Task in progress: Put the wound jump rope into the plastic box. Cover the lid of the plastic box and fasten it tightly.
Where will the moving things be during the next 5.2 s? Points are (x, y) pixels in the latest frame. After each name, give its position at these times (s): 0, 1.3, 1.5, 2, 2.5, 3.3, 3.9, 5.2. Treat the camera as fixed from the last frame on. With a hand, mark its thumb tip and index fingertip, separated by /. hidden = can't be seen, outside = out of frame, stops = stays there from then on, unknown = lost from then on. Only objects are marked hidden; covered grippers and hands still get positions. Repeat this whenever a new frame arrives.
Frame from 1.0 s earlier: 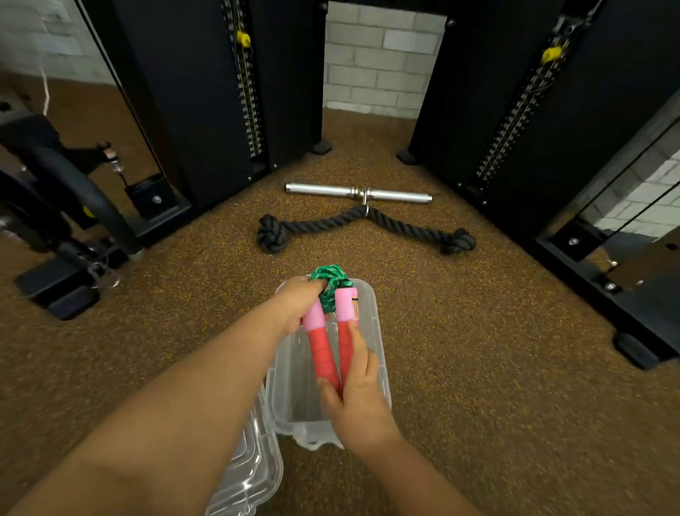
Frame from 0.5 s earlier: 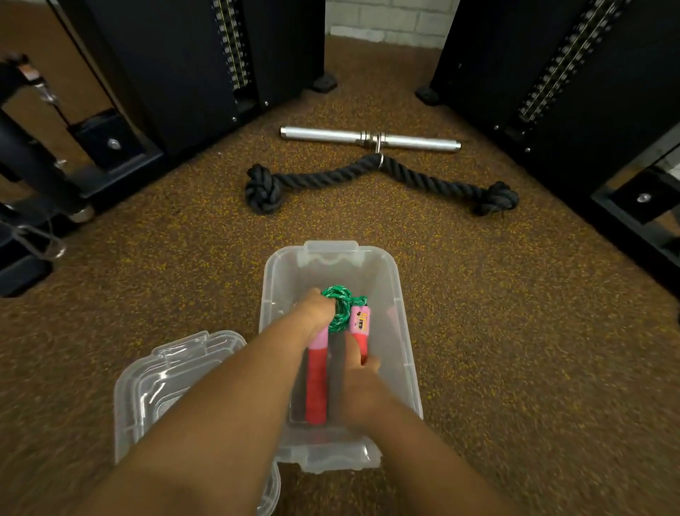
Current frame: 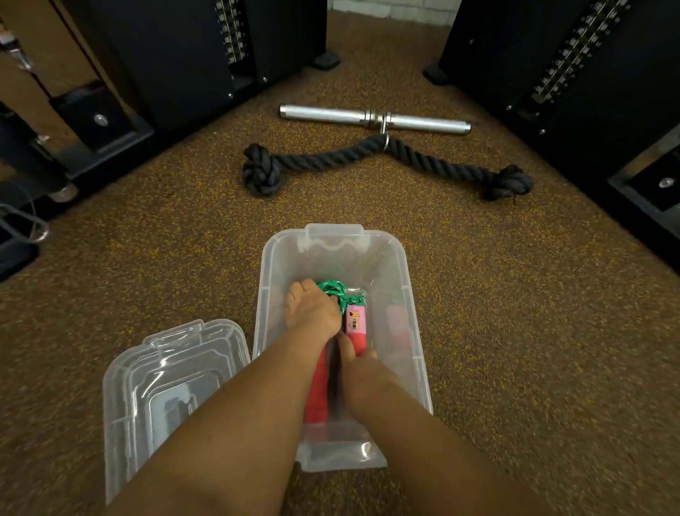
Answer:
green jump rope with red and pink handles: (342, 325) (328, 352) stops
clear plastic lid with white handle: (178, 410) (194, 433) (197, 434) (43, 397) (132, 320) (341, 327) (341, 335) (343, 371)
left hand: (329, 294)/(306, 286) (174, 514)/(171, 445) (194, 513)/(180, 446) (82, 399)/(108, 401) outside/(52, 328) (275, 329)/(281, 326) (275, 362)/(267, 351) (341, 238)/(316, 244)
right hand: (348, 367)/(338, 330) outside/(268, 470) outside/(257, 471) outside/(30, 462) (261, 375)/(275, 329) (415, 348)/(415, 318) (412, 366)/(400, 355) (412, 339)/(403, 326)

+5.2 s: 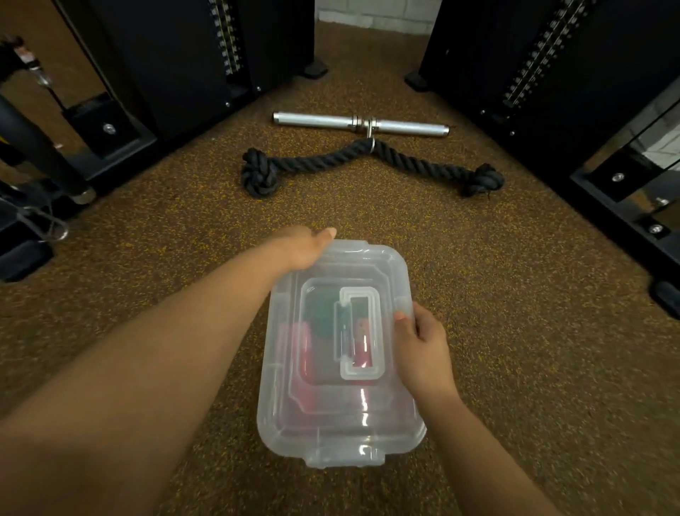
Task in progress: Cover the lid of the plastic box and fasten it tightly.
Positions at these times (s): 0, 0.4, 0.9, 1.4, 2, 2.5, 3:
left hand: (336, 229)/(313, 236) (356, 238)/(327, 238) (344, 240)/(340, 234) (360, 330)/(353, 276) (320, 494)/(346, 381) (326, 459)/(348, 366) (330, 463)/(350, 368)
right hand: (398, 312)/(391, 304) (401, 316)/(394, 304) (400, 316)/(397, 303) (380, 333)/(395, 297) (387, 431)/(383, 427) (386, 433)/(375, 451) (384, 432)/(379, 441)

